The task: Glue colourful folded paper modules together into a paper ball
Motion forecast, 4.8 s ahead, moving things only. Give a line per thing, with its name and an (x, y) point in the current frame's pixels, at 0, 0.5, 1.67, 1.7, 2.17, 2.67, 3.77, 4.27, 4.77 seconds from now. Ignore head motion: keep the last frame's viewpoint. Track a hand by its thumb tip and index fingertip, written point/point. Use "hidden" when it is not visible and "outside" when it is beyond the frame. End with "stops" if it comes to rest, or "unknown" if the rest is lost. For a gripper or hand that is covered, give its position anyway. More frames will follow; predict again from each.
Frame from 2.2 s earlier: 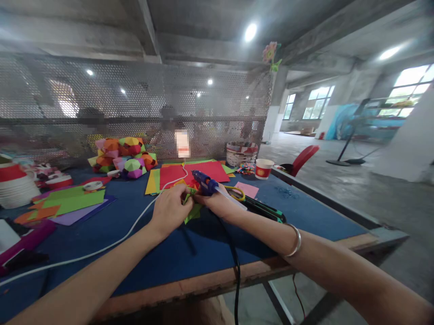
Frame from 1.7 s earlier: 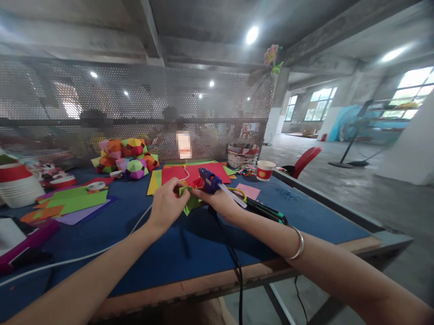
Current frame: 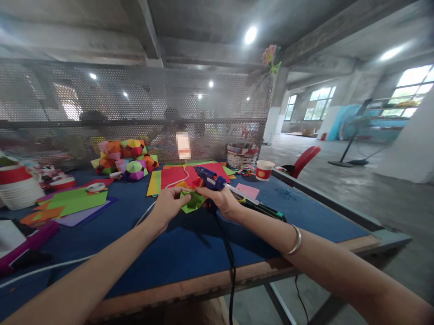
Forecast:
left hand: (195, 196)/(191, 195) (194, 192)/(192, 193) (191, 195)/(192, 195) (191, 195)/(192, 195) (192, 197)/(192, 198) (188, 197)/(192, 197) (186, 194)/(188, 195) (184, 190)/(182, 189) (188, 198)/(188, 188)
right hand: (193, 189)/(200, 191) (188, 199)/(195, 196) (187, 191)/(204, 197) (187, 191)/(204, 197) (194, 195)/(197, 197) (195, 196)/(197, 197) (193, 189)/(200, 196) (186, 195)/(201, 195) (197, 196)/(201, 196)

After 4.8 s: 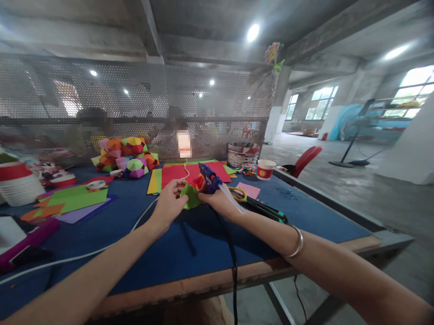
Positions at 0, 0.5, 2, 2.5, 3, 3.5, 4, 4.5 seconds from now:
blue hot glue gun: (210, 180) (207, 181) (202, 192) (202, 191) (203, 192) (203, 192) (205, 186) (208, 182)
partly assembled green, orange and red paper ball: (193, 193) (190, 197) (184, 194) (184, 194) (184, 194) (183, 194) (184, 193) (189, 199)
left hand: (189, 196)/(188, 187) (199, 193)/(191, 196) (179, 187)/(174, 192) (180, 188)/(177, 192) (179, 187)/(175, 192) (177, 185)/(163, 193) (176, 183)/(163, 191) (194, 199)/(191, 200)
right hand: (198, 194)/(202, 194) (189, 194)/(198, 194) (192, 197)/(201, 203) (192, 197)/(199, 204) (193, 197)/(202, 203) (193, 197)/(204, 203) (196, 190)/(204, 197) (191, 192)/(196, 192)

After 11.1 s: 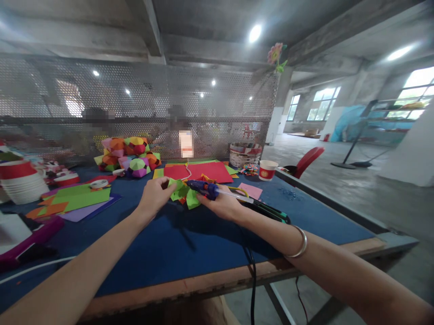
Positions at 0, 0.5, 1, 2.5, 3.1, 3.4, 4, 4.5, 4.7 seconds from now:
partly assembled green, orange and red paper ball: (186, 193) (190, 199) (191, 201) (191, 199) (192, 202) (189, 197) (193, 199) stops
left hand: (178, 183)/(166, 193) (196, 196)/(195, 199) (192, 199)/(190, 203) unknown

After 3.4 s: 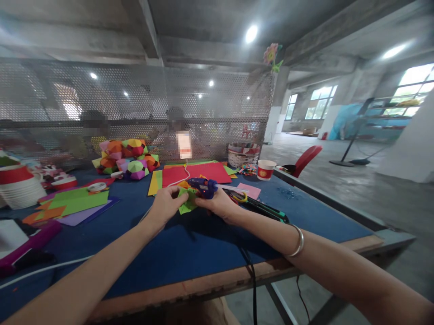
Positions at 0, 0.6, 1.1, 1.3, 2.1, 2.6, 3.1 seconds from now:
left hand: (190, 193)/(189, 198) (192, 196)/(192, 198) (190, 198)/(189, 201) (191, 199)/(191, 199) (185, 190)/(185, 192) (191, 203)/(192, 195) (199, 200)/(194, 200)
right hand: (188, 202)/(191, 193) (193, 199)/(199, 199) (194, 199)/(197, 200) (195, 197)/(198, 199) (187, 195)/(191, 191) (197, 196)/(200, 198) (196, 196)/(196, 196)

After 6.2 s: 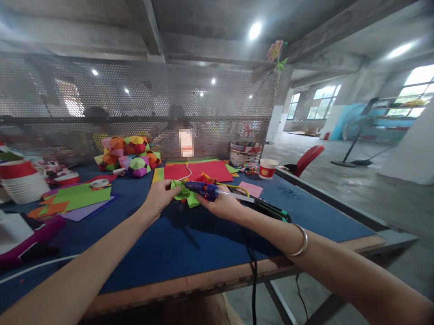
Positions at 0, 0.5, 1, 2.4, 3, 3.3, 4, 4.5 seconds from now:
blue hot glue gun: hidden hidden hidden (205, 188) (211, 181) (208, 185) stops
left hand: (186, 188)/(182, 189) (182, 186)/(179, 189) (191, 190)/(186, 191) (197, 202)/(195, 201) (194, 196)/(193, 196) (192, 196)/(187, 201) stops

